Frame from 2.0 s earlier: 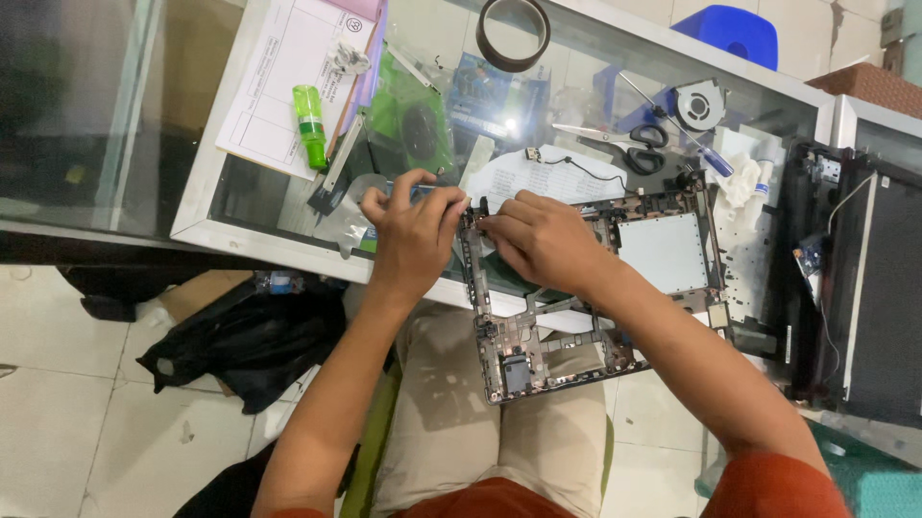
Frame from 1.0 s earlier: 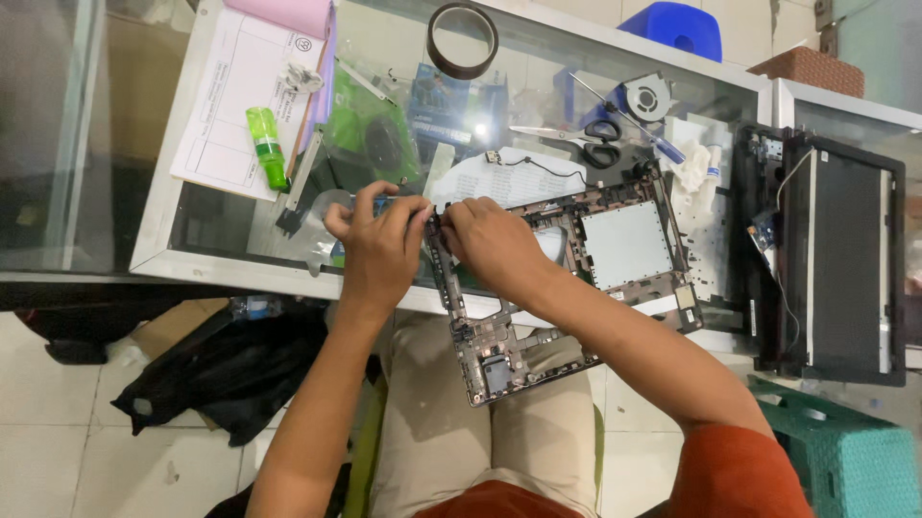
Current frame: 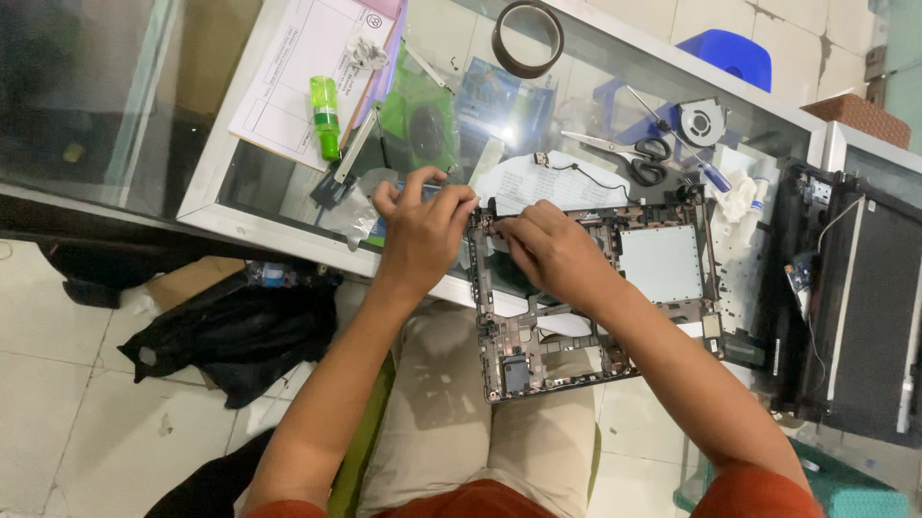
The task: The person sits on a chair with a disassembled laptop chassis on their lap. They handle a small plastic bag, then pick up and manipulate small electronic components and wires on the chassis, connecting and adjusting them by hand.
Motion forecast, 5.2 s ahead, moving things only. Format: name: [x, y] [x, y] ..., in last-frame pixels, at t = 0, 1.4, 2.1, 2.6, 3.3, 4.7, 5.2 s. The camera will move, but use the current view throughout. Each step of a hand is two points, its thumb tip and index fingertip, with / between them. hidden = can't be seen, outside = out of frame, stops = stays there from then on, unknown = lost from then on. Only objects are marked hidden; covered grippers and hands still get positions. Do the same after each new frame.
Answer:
right hand: [506, 234]/[500, 231] [496, 241]/[490, 231] [495, 238]/[490, 228] [500, 217]/[502, 214] [491, 213]/[493, 215] [559, 194]/[566, 181] [706, 177]/[711, 170]

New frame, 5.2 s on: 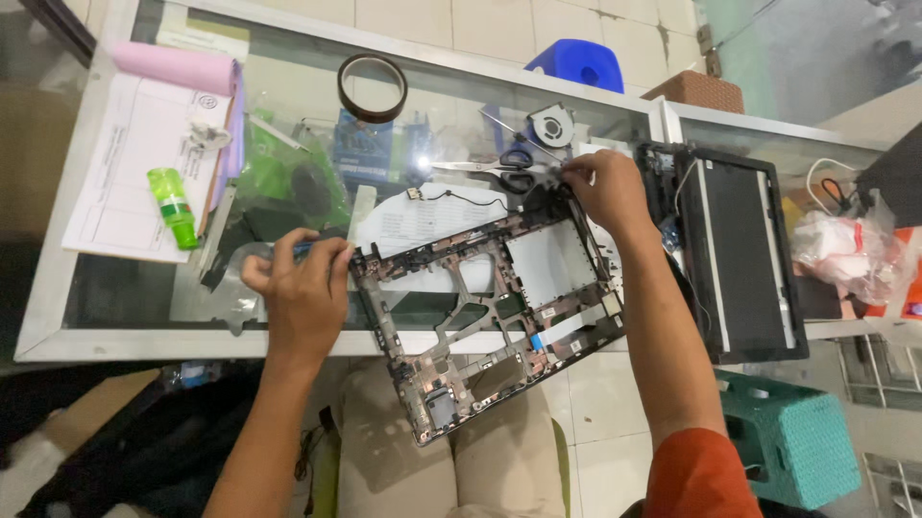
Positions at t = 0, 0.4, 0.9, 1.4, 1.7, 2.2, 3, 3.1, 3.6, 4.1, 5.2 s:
black laptop chassis frame: [487, 314] [492, 315] [486, 320] [481, 315] [492, 314] [479, 312] [466, 312] [466, 313] [470, 315] stops
left hand: [350, 248]/[344, 250] [351, 248]/[345, 249] [347, 248]/[341, 251] [349, 249]/[342, 252] [342, 251]/[339, 250] [336, 249]/[332, 252] [360, 273]/[349, 267] [359, 275]/[350, 270] [349, 269]/[349, 270] [350, 268]/[353, 266] [330, 258]/[335, 247]
right hand: [562, 177]/[564, 170] [557, 179]/[558, 178] [555, 161]/[555, 163] [583, 237]/[566, 247] [507, 263]/[503, 269] [393, 259]/[398, 264] [370, 262]/[378, 272] [367, 265]/[377, 276] [365, 268]/[368, 276] [373, 275]/[368, 269] [384, 265]/[372, 266]

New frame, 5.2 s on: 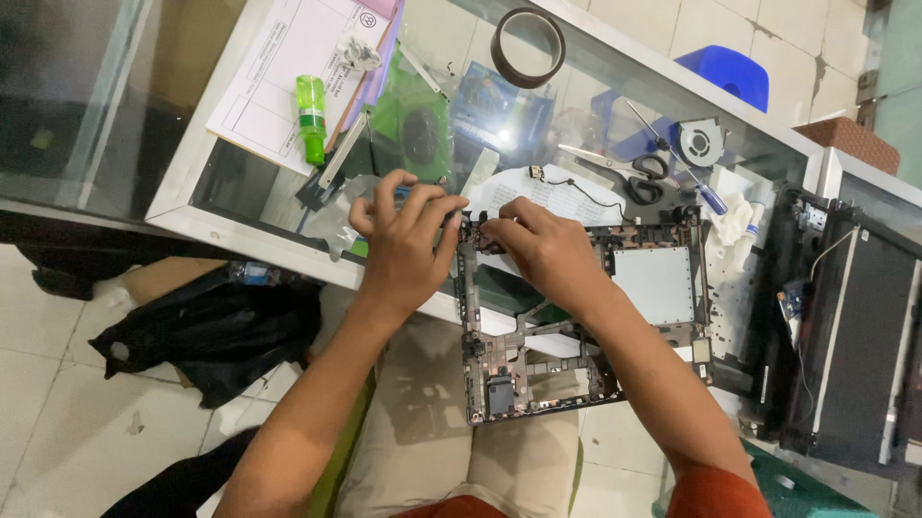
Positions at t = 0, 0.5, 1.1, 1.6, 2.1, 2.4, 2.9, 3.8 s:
left hand: [454, 213]/[462, 203] [452, 216]/[463, 207] [461, 234]/[465, 231] [455, 251]/[467, 245] [454, 249]/[472, 242] [452, 248]/[467, 244] [453, 247]/[467, 245] [442, 237]/[457, 232]

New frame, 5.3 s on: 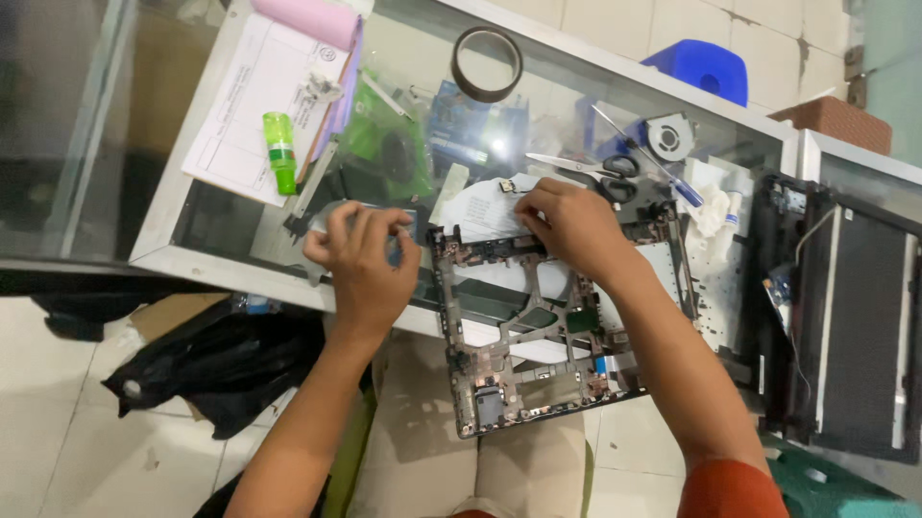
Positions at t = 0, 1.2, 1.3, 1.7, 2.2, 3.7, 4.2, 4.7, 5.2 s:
black laptop chassis frame: [566, 319] [551, 312] [552, 312] [552, 313] [551, 314] [548, 312] [548, 313] [547, 308] [554, 311]
left hand: [398, 237]/[408, 225] [401, 242]/[414, 236] [402, 243]/[415, 236] [402, 245]/[416, 235] [403, 245]/[415, 235] [411, 244]/[414, 234] [409, 245]/[415, 232] [414, 245]/[418, 232] [419, 245]/[421, 231]
right hand: [525, 218]/[524, 214] [451, 252]/[442, 247] [456, 252]/[446, 246] [458, 260]/[449, 257] [456, 264]/[446, 261] [457, 271]/[449, 257] [454, 272]/[448, 255] [456, 265]/[455, 251] [458, 257]/[454, 227]

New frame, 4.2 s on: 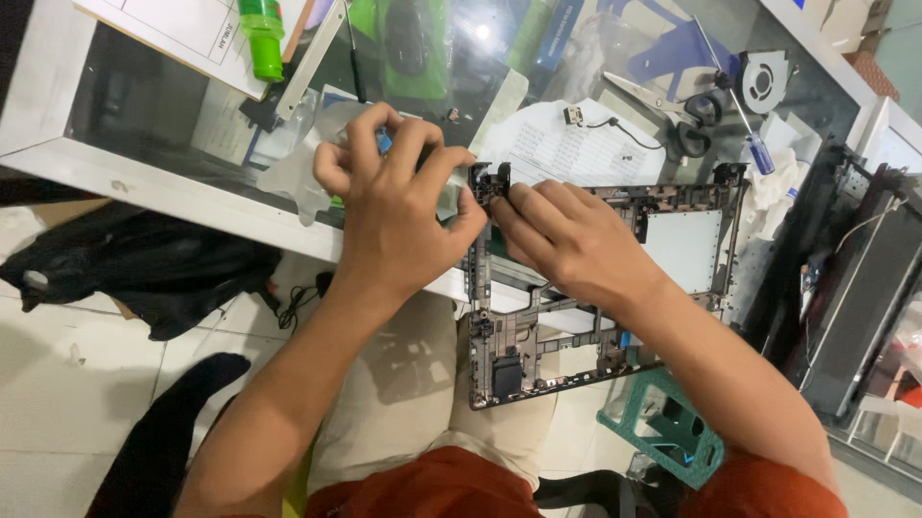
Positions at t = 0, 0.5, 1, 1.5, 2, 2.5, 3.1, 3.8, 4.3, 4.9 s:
black laptop chassis frame: [598, 283] [607, 281] [609, 280] [607, 279] [607, 279] [633, 291] [641, 283] [650, 289] [656, 297] [626, 283]
left hand: [452, 183]/[463, 165] [459, 185]/[467, 166] [464, 185]/[471, 165] [464, 188]/[472, 166] [464, 187]/[470, 168] [461, 191]/[477, 187] [519, 203]/[517, 205] [486, 189]/[501, 206] [512, 189]/[504, 202] [500, 118]/[484, 123]
right hand: [501, 225]/[497, 201] [510, 218]/[512, 199] [502, 201]/[504, 160] [497, 200]/[499, 169] [497, 204]/[499, 170] [625, 189]/[636, 136] [715, 374]/[713, 367] [714, 363]/[707, 351] [715, 363]/[710, 352] [704, 354]/[702, 343]

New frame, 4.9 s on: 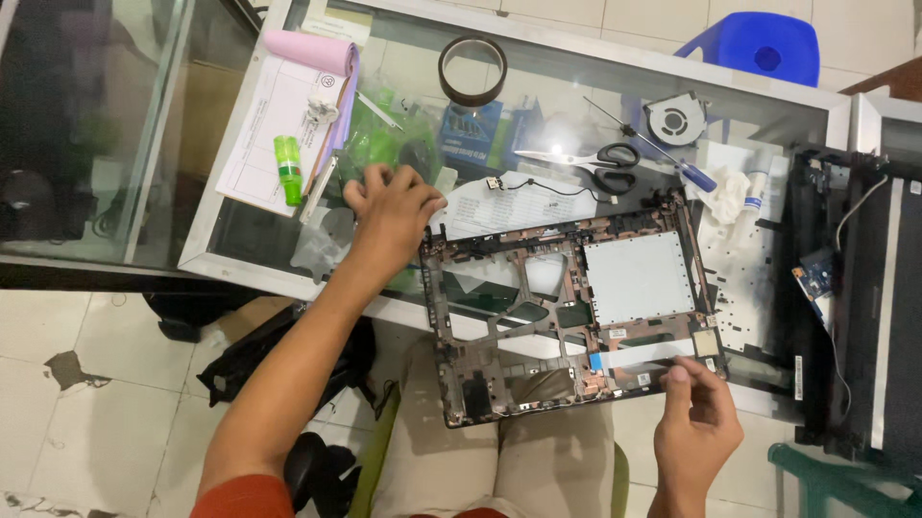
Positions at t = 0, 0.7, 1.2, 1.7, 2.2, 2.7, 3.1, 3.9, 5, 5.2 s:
black laptop chassis frame: [572, 307] [565, 308] [565, 307] [555, 313] stops
small clear plastic bag: hidden hidden hidden [472, 275] [446, 278] [440, 277] [387, 262] hidden hidden hidden
left hand: [438, 201]/[434, 208] [412, 226]/[404, 233] [408, 229]/[406, 235] [454, 283]/[448, 278] [435, 287]/[433, 285] [436, 276]/[437, 282] [408, 242]/[410, 246] [398, 236]/[395, 217] [414, 250]/[414, 254] [414, 249]/[416, 256]
right hand: [682, 371]/[681, 361] [678, 366]/[678, 357] [678, 366]/[678, 354] [500, 295]/[490, 281] [458, 283]/[454, 282] [454, 272]/[450, 271] [463, 225]/[465, 227] [437, 244]/[438, 244] [471, 189]/[489, 228] [434, 239]/[434, 233]

